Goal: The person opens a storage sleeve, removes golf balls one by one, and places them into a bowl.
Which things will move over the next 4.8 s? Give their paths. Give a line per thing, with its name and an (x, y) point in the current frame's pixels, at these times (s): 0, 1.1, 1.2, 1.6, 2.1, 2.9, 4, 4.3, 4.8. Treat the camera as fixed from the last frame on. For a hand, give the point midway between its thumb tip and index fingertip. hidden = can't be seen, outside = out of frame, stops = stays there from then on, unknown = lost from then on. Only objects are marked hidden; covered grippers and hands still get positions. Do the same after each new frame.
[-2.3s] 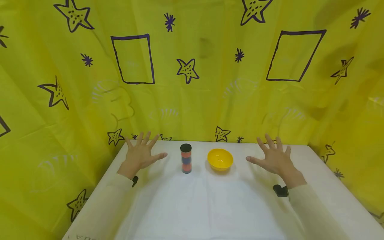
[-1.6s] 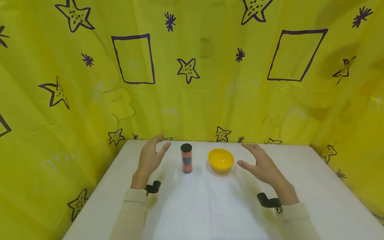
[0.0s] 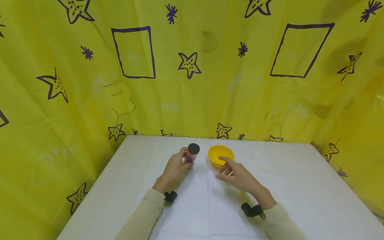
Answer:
clear plastic storage sleeve: (191, 156) (202, 163) (203, 163) (204, 164) (205, 164) (205, 164) stops
round black cap: (194, 149) (216, 162) (216, 162) (218, 163) (220, 162) (219, 162) (218, 165) stops
orange golf ball: (192, 155) (208, 162) (209, 162) (211, 164) (212, 164) (212, 164) stops
blue golf ball: (190, 159) (199, 163) (199, 163) (201, 164) (202, 164) (202, 164) stops
left hand: (195, 158) (205, 164) (205, 164) (207, 165) (207, 166) (208, 166) (205, 168) stops

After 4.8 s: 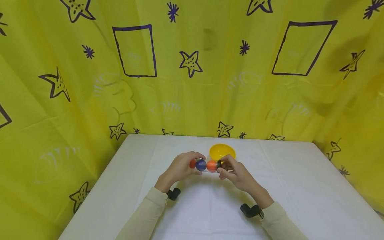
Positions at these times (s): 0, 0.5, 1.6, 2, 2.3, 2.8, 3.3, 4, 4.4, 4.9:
round black cap: (220, 165) (225, 160) (224, 165) (221, 167) (219, 169) (216, 177) (214, 181) stops
orange golf ball: (212, 165) (214, 160) (208, 159) (207, 160) (207, 159) (206, 159) (207, 159) (207, 160) stops
right hand: (221, 168) (226, 163) (227, 167) (224, 170) (223, 171) (219, 179) (218, 182) (219, 183) (221, 177) (222, 169)

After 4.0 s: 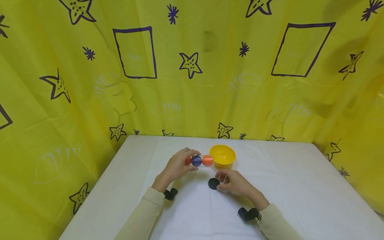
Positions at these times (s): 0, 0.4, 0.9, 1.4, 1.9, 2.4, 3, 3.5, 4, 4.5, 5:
orange golf ball: (207, 161) (208, 160) (210, 162) (211, 164) (219, 165) (221, 165) (220, 165) (221, 164) (224, 161) (227, 160) (227, 160)
blue golf ball: (196, 161) (197, 160) (198, 161) (200, 162) (207, 164) stops
orange golf ball: (188, 161) (188, 160) (189, 161) (191, 161) (196, 162) stops
right hand: (219, 184) (220, 178) (222, 169) (221, 168) (221, 168) (222, 168) (222, 167) (223, 166) (228, 163) (230, 162) (232, 160)

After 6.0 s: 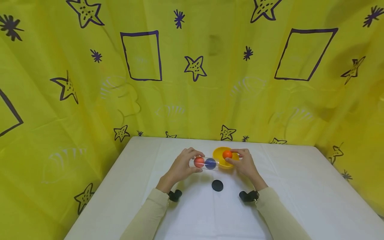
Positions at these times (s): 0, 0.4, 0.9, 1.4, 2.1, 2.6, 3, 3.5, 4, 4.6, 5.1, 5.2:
blue golf ball: (210, 163) (210, 164) (210, 164) (210, 163) (210, 164) (212, 165) (220, 167) (221, 166) (223, 165) (225, 163) (231, 159) (232, 158)
orange golf ball: (199, 162) (199, 162) (199, 162) (199, 162) (199, 162) (201, 162) (208, 164) stops
right hand: (231, 155) (232, 155) (237, 152) (232, 159) (221, 169) (222, 169) (222, 169) (224, 168) (225, 166) (227, 165) (233, 161) (234, 160)

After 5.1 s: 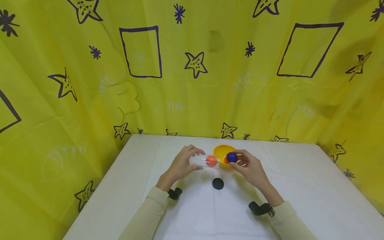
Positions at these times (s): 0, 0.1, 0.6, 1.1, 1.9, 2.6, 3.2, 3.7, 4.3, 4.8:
blue golf ball: (232, 157) (233, 157) (234, 155) (230, 148) (227, 148) (226, 149) (222, 156) stops
right hand: (234, 159) (235, 159) (236, 156) (233, 148) (230, 148) (229, 149) (236, 147) (234, 155) (223, 169) (222, 169)

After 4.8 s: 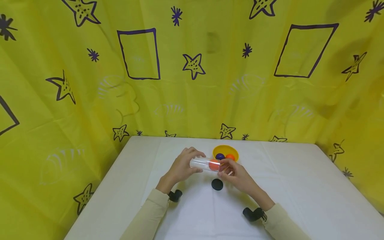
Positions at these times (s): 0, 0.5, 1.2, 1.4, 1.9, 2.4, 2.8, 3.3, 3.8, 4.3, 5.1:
orange golf ball: (214, 165) (217, 165) (223, 166) (223, 166) (224, 167) (225, 166) (228, 164) (232, 160) (235, 155) (231, 148) (226, 147)
right hand: (221, 170) (222, 169) (224, 168) (224, 168) (225, 169) (227, 167) (231, 167) (235, 162) (238, 156) (233, 149) (229, 147)

